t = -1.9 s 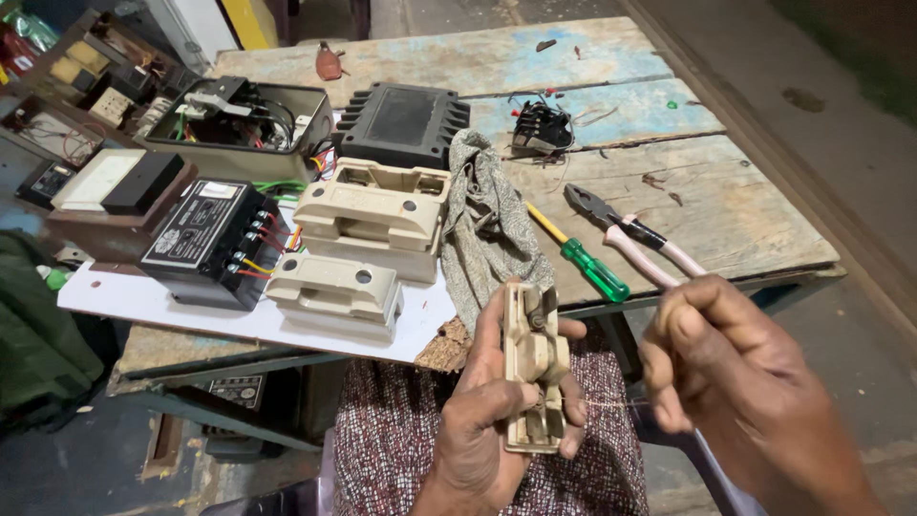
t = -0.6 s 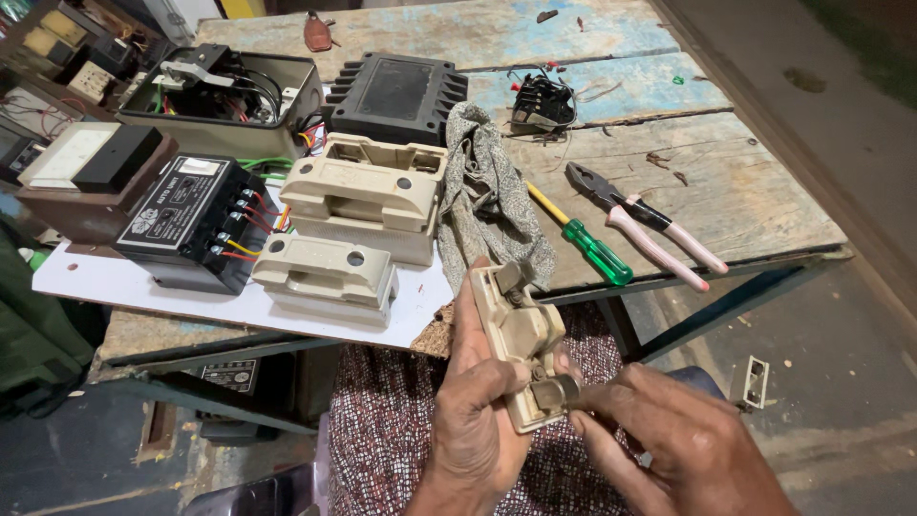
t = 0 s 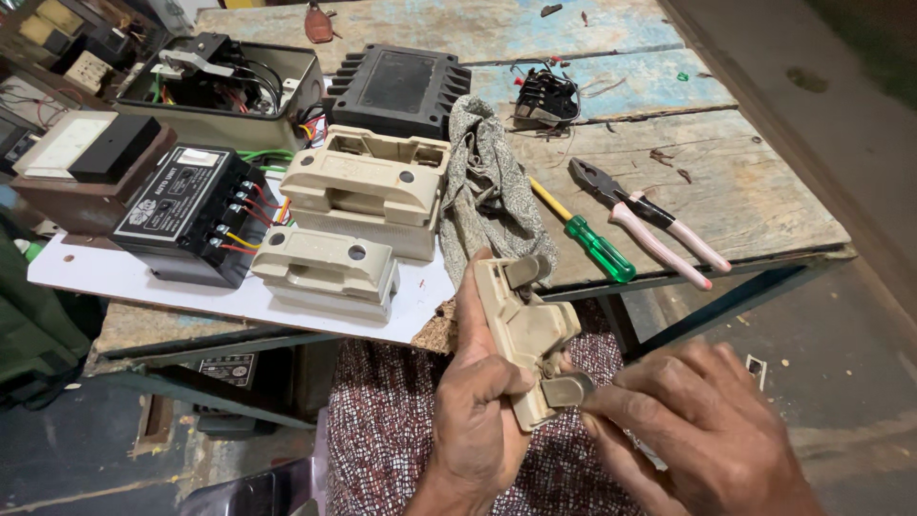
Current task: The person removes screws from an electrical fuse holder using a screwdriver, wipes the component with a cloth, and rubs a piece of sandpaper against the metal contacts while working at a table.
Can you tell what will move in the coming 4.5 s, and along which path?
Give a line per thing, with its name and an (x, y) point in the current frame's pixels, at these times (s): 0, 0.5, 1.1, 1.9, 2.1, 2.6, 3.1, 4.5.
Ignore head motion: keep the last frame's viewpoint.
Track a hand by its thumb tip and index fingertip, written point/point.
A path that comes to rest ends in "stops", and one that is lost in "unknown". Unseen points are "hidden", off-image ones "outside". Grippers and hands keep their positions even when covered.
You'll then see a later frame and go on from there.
cream ceramic fuse holder: (527, 338) (560, 358) (564, 339) (576, 328) (580, 327) (597, 353) (590, 371) (583, 412)
thin copper fuse wire: (579, 407) (581, 378) (586, 356) (597, 356) (611, 345) (618, 364) (617, 363) (609, 382)
left hand: (515, 370)/(481, 253) (542, 384)/(559, 284) (585, 406)/(552, 280) (564, 388)/(595, 312) (562, 394)/(598, 320) (602, 413)/(595, 318) (604, 425)/(600, 340) (593, 396)/(592, 344)
right hand: (594, 424)/(597, 397) (607, 396)/(602, 376) (595, 370)/(597, 347) (612, 374)/(610, 347) (626, 362)/(626, 335) (637, 386)/(632, 355) (634, 377)/(641, 347) (629, 390)/(637, 369)

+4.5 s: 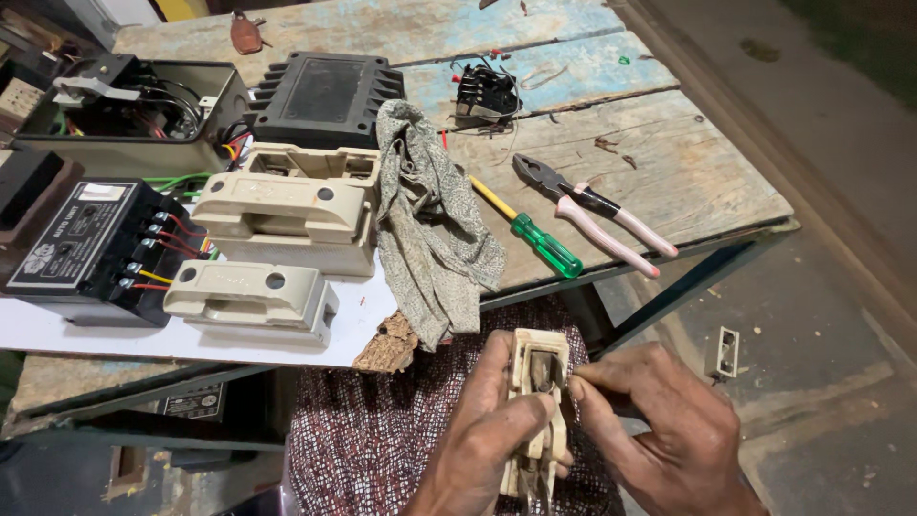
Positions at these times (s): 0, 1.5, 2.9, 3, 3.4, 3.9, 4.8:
thin copper fuse wire: (560, 381) (553, 394) (548, 395) (549, 397) (561, 397) (567, 394) (558, 411)
left hand: (542, 399)/(545, 342) (532, 399)/(540, 361) (523, 397)/(538, 366) (520, 399)/(535, 364) (520, 401)/(522, 335) (557, 441)/(531, 334) (548, 440)/(521, 327)
right hand: (580, 387)/(587, 366) (571, 410)/(565, 390) (566, 407)/(562, 386) (565, 410)/(562, 392) (581, 410)/(581, 396) (584, 392)/(586, 379) (579, 415)/(572, 405)

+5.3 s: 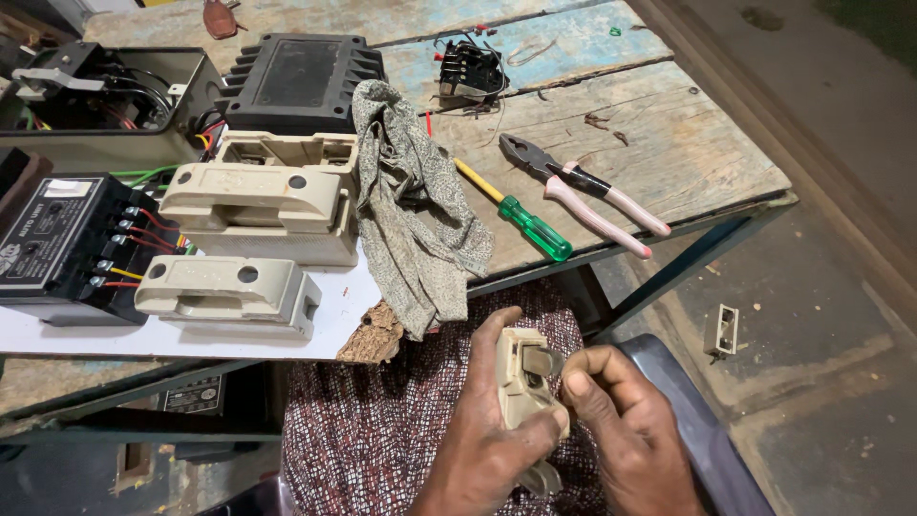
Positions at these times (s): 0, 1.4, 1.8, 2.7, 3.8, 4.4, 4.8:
cream ceramic fuse holder: (529, 406) (530, 412) (524, 415) (519, 429) (490, 456) stops
thin copper fuse wire: (559, 378) (544, 387) (538, 392) (526, 404) (495, 429) stops
left hand: (554, 422)/(512, 312) (548, 417)/(515, 320) (532, 403)/(527, 356) (527, 413)/(522, 370) (489, 433)/(492, 393) (492, 436)/(491, 392) (483, 430)/(489, 391)
right hand: (574, 376)/(564, 380) (565, 390)/(559, 402) (552, 394)/(544, 406) (538, 407)/(538, 407) (513, 431)/(511, 411) stops

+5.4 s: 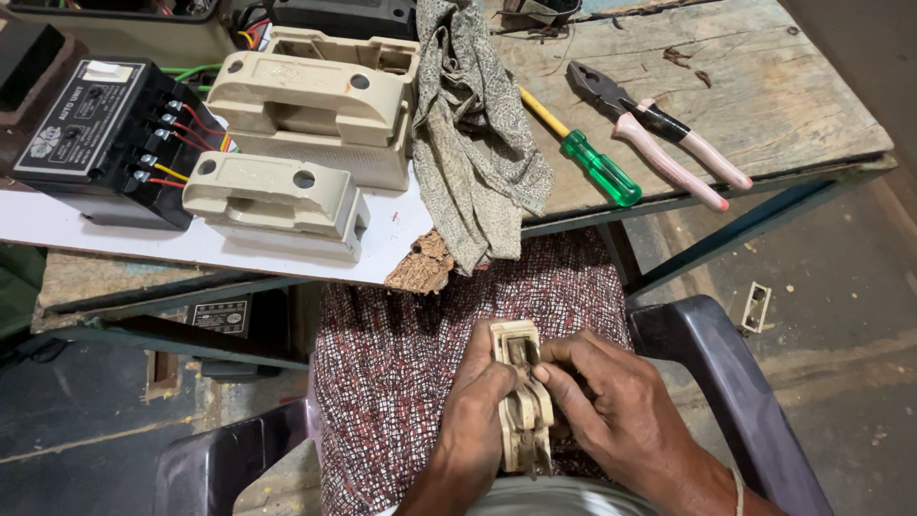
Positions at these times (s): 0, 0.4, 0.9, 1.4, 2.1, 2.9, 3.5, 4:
cream ceramic fuse holder: (523, 397) (524, 398) (527, 398) (527, 397) (527, 393) (465, 370) (447, 390) (440, 397)
green-handled screwdriver with yellow shaft: (570, 139) (570, 139) (570, 139) (570, 139) (570, 139) (589, 137) (784, 211) (635, 236)
left hand: (508, 371)/(519, 341) (507, 366)/(525, 339) (507, 360)/(527, 336) (504, 357)/(533, 338) (511, 354)/(529, 332) (434, 333)/(444, 274) (416, 359)/(440, 295) (418, 367)/(437, 302)
right hand: (544, 375)/(542, 358) (546, 372)/(545, 355) (545, 373)/(541, 369) (544, 368)/(545, 356) (565, 371)/(546, 353) (611, 175)/(616, 161) (916, 101)/(852, 128) (786, 131)/(738, 165)

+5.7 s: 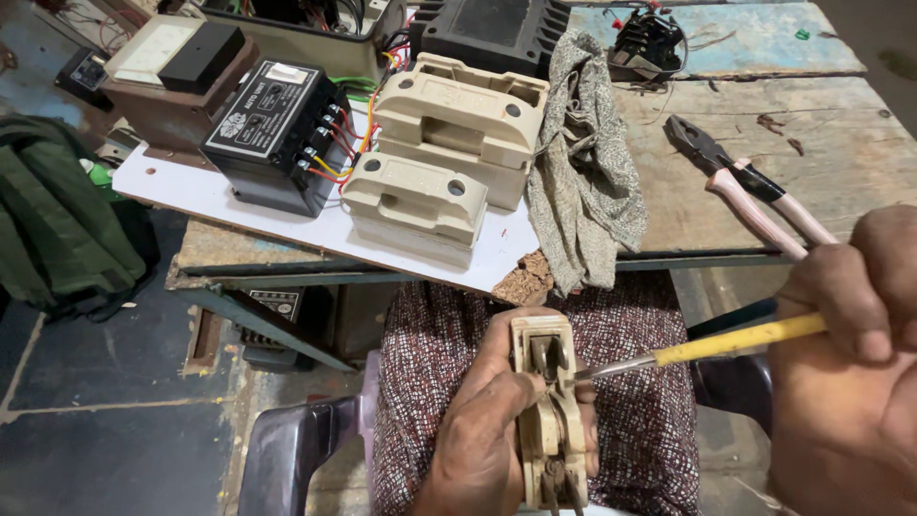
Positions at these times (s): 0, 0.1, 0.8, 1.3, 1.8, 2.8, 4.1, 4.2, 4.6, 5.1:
cream ceramic fuse holder: (549, 414) (549, 417) (547, 411) (545, 409) (547, 407) (547, 409) (526, 391) stops
green-handled screwdriver with yellow shaft: hidden (798, 327) (775, 325) (762, 326) (722, 310) (759, 361) (752, 391) (753, 395) (737, 388) (716, 382)
left hand: (528, 377)/(547, 310) (529, 380)/(549, 310) (527, 376)/(544, 309) (527, 379)/(542, 312) (542, 388)/(541, 315) (539, 385)/(533, 312) (521, 382)/(512, 294) stops

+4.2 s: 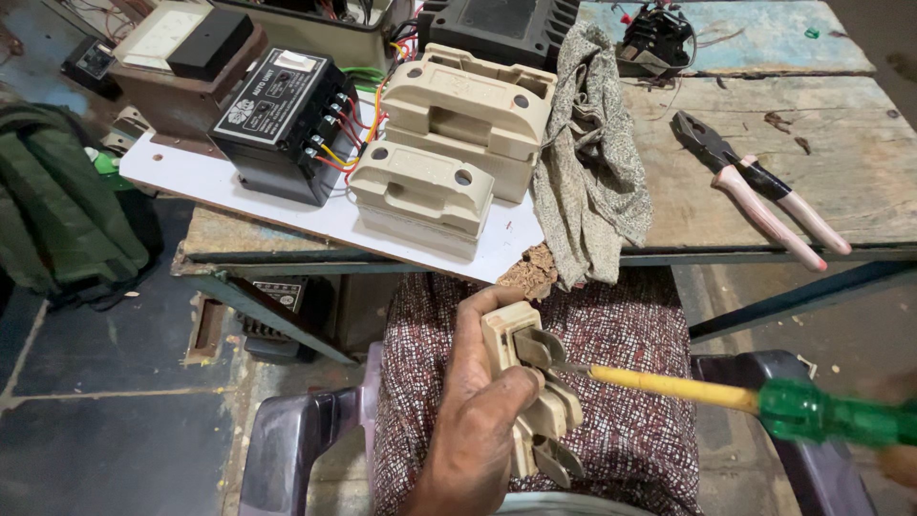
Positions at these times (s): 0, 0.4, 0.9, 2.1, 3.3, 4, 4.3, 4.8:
cream ceramic fuse holder: (533, 391) (530, 392) (528, 391) (535, 400) stops
green-handled screwdriver with yellow shaft: (758, 403) (744, 395) (723, 388) (714, 352) (726, 378) (729, 405) (746, 377) (714, 361)
left hand: (525, 386)/(514, 293) (523, 378)/(514, 295) (523, 375)/(517, 294) (507, 378)/(529, 306) (510, 371)/(529, 308) (514, 382)/(539, 323) (513, 380)/(531, 319) (508, 376)/(526, 317)
right hand: (814, 395)/(825, 379) (806, 402)/(797, 359) (812, 373)/(823, 348) (874, 287)/(801, 378) (888, 331)/(806, 399) (877, 402)/(808, 421) (882, 319)/(834, 398) (889, 299)/(782, 359)

